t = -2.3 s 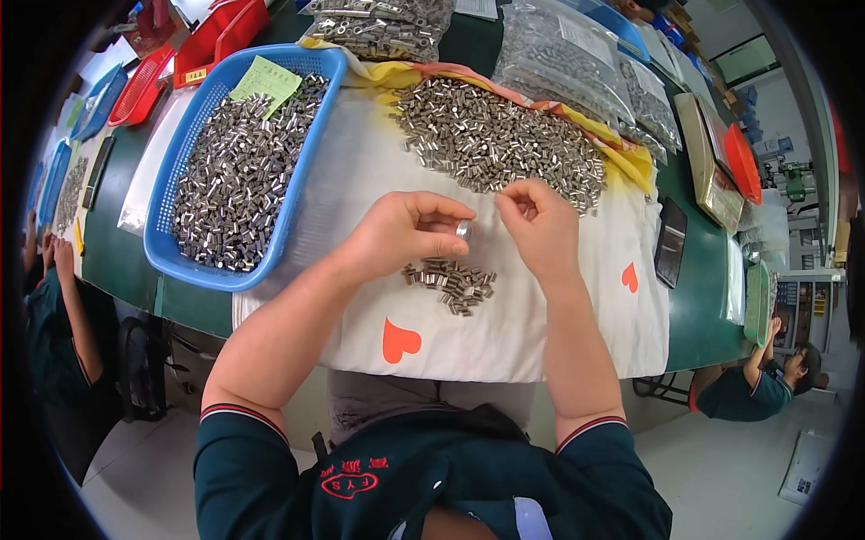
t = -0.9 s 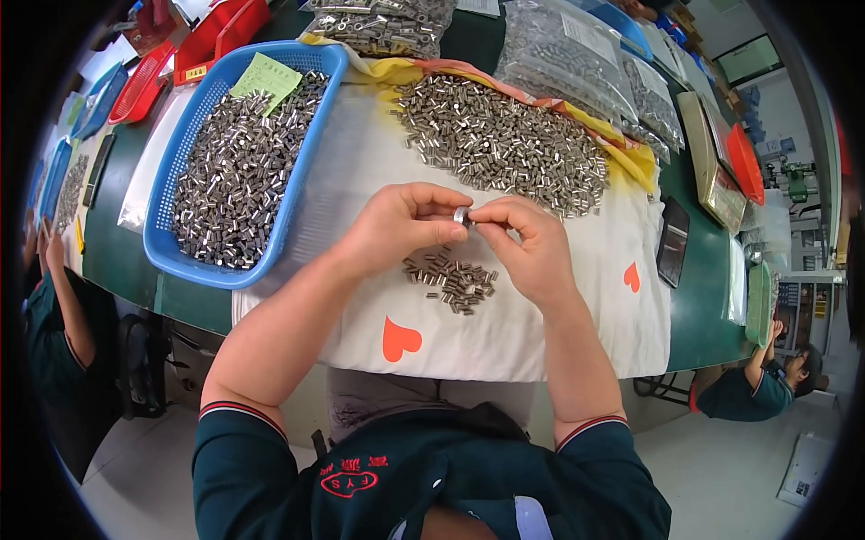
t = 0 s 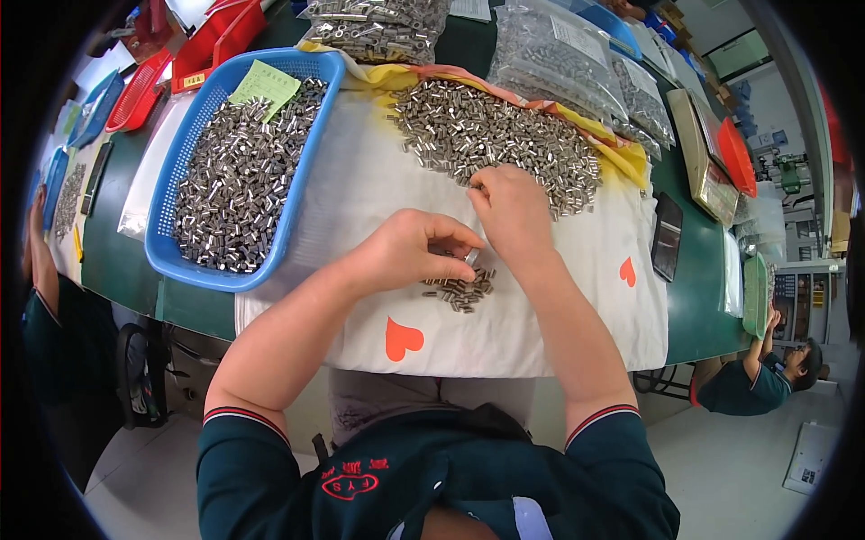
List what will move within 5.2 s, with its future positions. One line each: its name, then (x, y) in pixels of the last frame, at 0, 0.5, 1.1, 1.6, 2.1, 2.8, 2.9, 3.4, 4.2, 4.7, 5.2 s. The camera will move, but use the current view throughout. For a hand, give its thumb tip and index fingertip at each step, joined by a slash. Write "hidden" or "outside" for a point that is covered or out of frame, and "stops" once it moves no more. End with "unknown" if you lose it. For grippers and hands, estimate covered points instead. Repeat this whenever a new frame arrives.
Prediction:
round metal ring gauge: (472, 256) (456, 224) (467, 252) (466, 248) (460, 228) (458, 224) (458, 226) (463, 231) (462, 240) (459, 221) (438, 224)
small metal cylinder: hidden hidden hidden (492, 204) (483, 213) (466, 229) (467, 231) (470, 233) hidden hidden hidden
left hand: (468, 277)/(477, 246) (453, 236)/(459, 210) (463, 265)/(470, 239) (463, 266)/(470, 239) (456, 242)/(464, 216) (454, 237)/(462, 209) (455, 240)/(461, 213) (461, 246)/(466, 218) (459, 252)/(467, 227) (451, 238)/(456, 209) (433, 238)/(442, 210)
right hand: (476, 192)/(481, 183) (473, 236)/(475, 227) (499, 220)/(502, 212) (492, 206)/(493, 200) (493, 219)/(488, 212) (476, 235)/(476, 226) (473, 237)/(475, 229) (480, 237)/(481, 227) (505, 211)/(507, 207) (481, 235)/(480, 228) (465, 238)/(469, 232)

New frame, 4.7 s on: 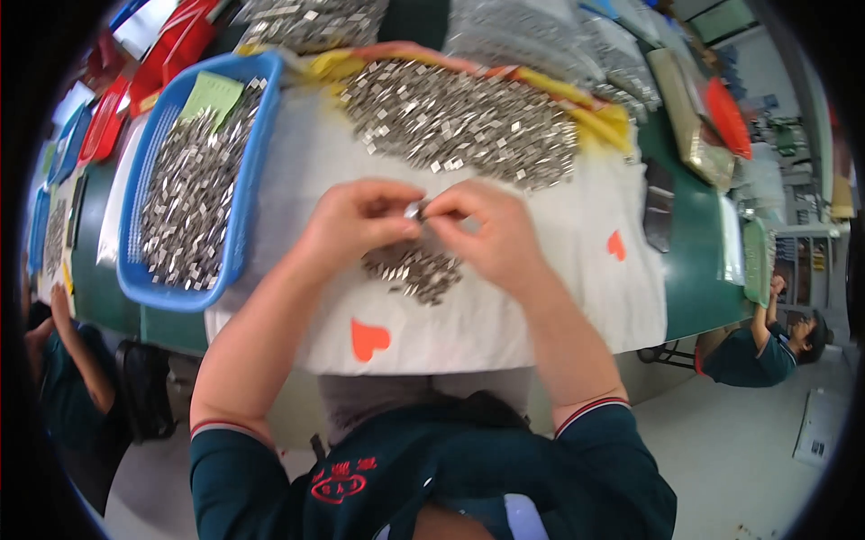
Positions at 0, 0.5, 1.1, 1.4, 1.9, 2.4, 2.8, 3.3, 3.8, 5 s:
round metal ring gauge: (415, 211) (395, 216) (415, 225) (418, 227) (415, 215) (421, 212) (415, 223) (410, 250) (391, 243) (445, 273)
left hand: (408, 229)/(412, 197) (390, 231)/(398, 201) (414, 242)/(420, 214) (414, 242)/(422, 212) (413, 230)/(419, 200) (418, 228)/(421, 201) (417, 239)/(421, 210) (404, 269)/(417, 235) (389, 263)/(401, 223) (437, 287)/(449, 258)
right hand: (436, 223)/(434, 216) (420, 228)/(423, 221) (438, 226)/(439, 213) (476, 182)/(474, 178) (474, 194)/(472, 191) (439, 220)/(435, 213) (435, 232)/(436, 222) (469, 171)/(465, 172) (490, 160)/(486, 164) (452, 177)/(451, 170)

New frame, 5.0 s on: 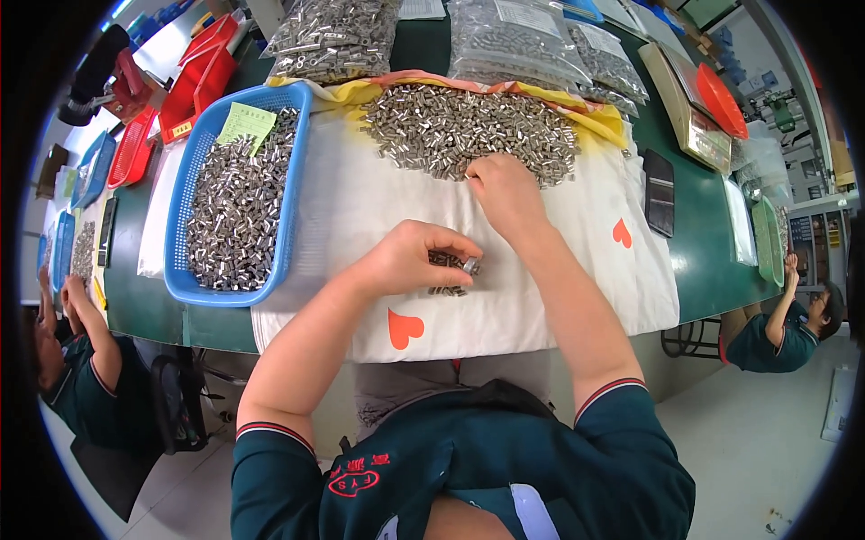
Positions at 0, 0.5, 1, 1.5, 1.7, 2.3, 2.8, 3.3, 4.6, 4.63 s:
round metal ring gauge: (472, 266) (453, 207) (455, 210) (468, 242) (473, 262) (455, 203) (456, 208) (468, 235) stops
small metal cylinder: hidden hidden hidden hidden (470, 181) (467, 203) (461, 211) hidden hidden hidden
left hand: (465, 279)/(474, 253) (452, 215)/(453, 191) (455, 221)/(457, 198) (465, 258)/(470, 231) (464, 278)/(474, 249) (452, 217)/(455, 190) (457, 224)/(456, 201) (465, 250)/(471, 226) (461, 235)/(463, 213) (463, 238)/(465, 216)
right hand: (472, 181)/(471, 174) (472, 204)/(469, 197) (467, 216)/(468, 208) (476, 213)/(486, 207) (474, 188)/(477, 184) (474, 209)/(475, 202) (470, 218)/(473, 211) (470, 185)/(469, 178) (489, 199)/(488, 190) (496, 190)/(495, 183)

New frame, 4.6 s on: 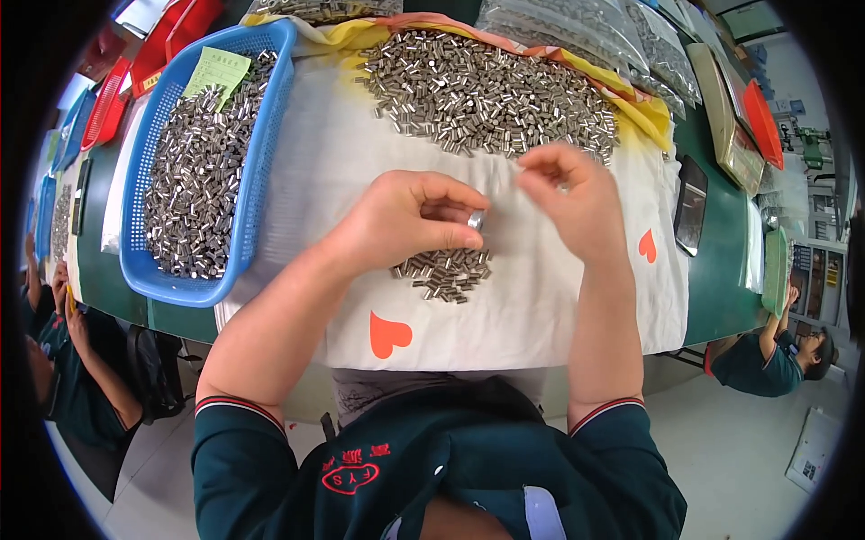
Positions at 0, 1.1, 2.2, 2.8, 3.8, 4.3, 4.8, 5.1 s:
round metal ring gauge: (477, 220) (468, 191) (471, 208) (467, 188) (470, 197) (467, 193) (477, 219) (480, 234)
small metal cylinder: hidden hidden hidden hidden (498, 179) (473, 200) (462, 213) hidden
left hand: (473, 232)/(479, 201) (465, 205)/(469, 172) (470, 230)/(478, 199) (464, 207)/(467, 176) (470, 216)/(478, 183) (465, 208)/(467, 178) (472, 238)/(480, 206) (477, 256)/(486, 225)
right hand: (522, 176)/(522, 166) (488, 206)/(492, 198) (528, 177)/(534, 175) (488, 203)/(491, 202) (513, 179)/(512, 175) (491, 207)/(494, 203) (493, 221)/(503, 201) (525, 163)/(525, 155)

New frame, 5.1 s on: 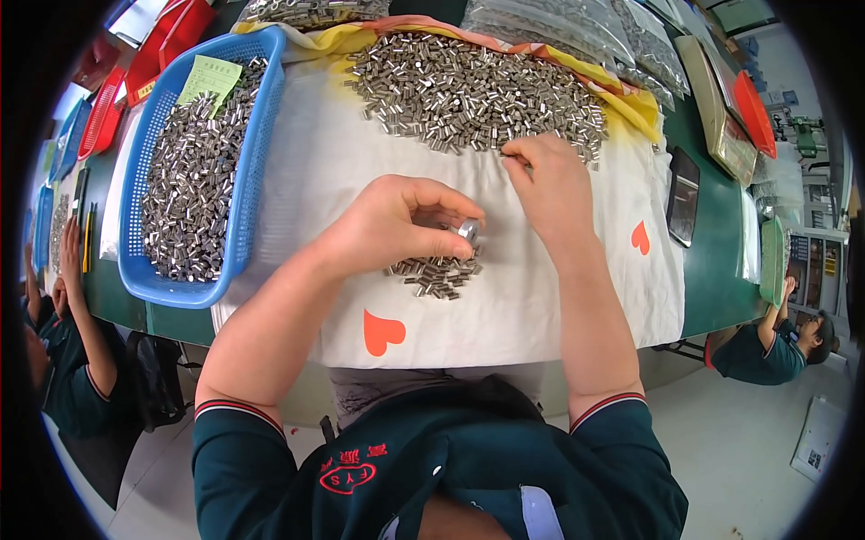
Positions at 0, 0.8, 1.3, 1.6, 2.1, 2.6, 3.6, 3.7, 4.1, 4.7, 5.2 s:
round metal ring gauge: (469, 231) (456, 188) (459, 201) (466, 213) (456, 188) (457, 193) (455, 193) (455, 189) (459, 193) (456, 188) (467, 221)
small metal cylinder: (506, 154) (466, 193) hidden hidden hidden hidden hidden hidden hidden hidden hidden
small metal cylinder: hidden hidden hidden (509, 155) (465, 194) (463, 200) hidden hidden hidden hidden hidden
left hand: (467, 252)/(475, 221) (454, 204)/(460, 171) (460, 215)/(463, 186) (457, 231)/(469, 197) (452, 203)/(459, 173) (455, 211)/(459, 182) (452, 206)/(462, 176) (453, 203)/(460, 172) (455, 209)/(460, 177) (457, 205)/(462, 176) (463, 242)/(471, 210)
right hand: (513, 160)/(513, 151) (477, 199)/(477, 188) (481, 201)/(480, 191) (525, 162)/(526, 157) (479, 202)/(475, 191) (476, 205)/(477, 196) (500, 170)/(503, 163) (500, 173)/(500, 166) (482, 203)/(481, 195) (479, 202)/(482, 190) (523, 162)/(524, 157)

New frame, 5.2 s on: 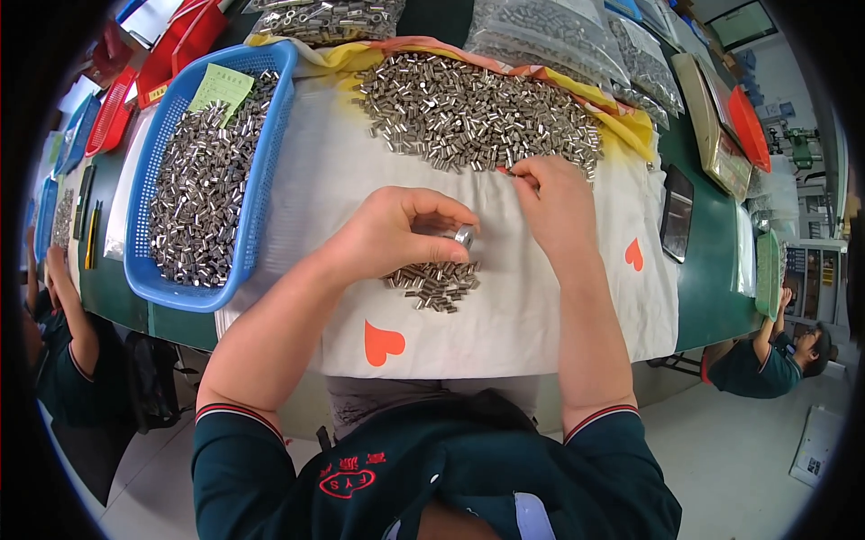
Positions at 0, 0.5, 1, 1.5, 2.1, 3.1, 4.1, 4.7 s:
round metal ring gauge: (465, 238) (456, 209) (456, 207) (466, 235) (456, 203) (469, 237) (458, 206) (459, 203)
small metal cylinder: hidden hidden hidden (466, 175) (466, 209) hidden hidden hidden
left hand: (461, 257)/(469, 227) (452, 227)/(461, 194) (455, 225)/(457, 196) (462, 255)/(467, 225) (452, 217)/(457, 186) (463, 260)/(473, 227) (455, 221)/(460, 192) (457, 217)/(464, 188)
right hand: (520, 181)/(521, 177) (501, 194)/(500, 189) (474, 220)/(471, 211) (469, 188)/(473, 173) (479, 214)/(475, 205) (481, 185)/(483, 177) (477, 220)/(478, 206) (493, 185)/(493, 178)

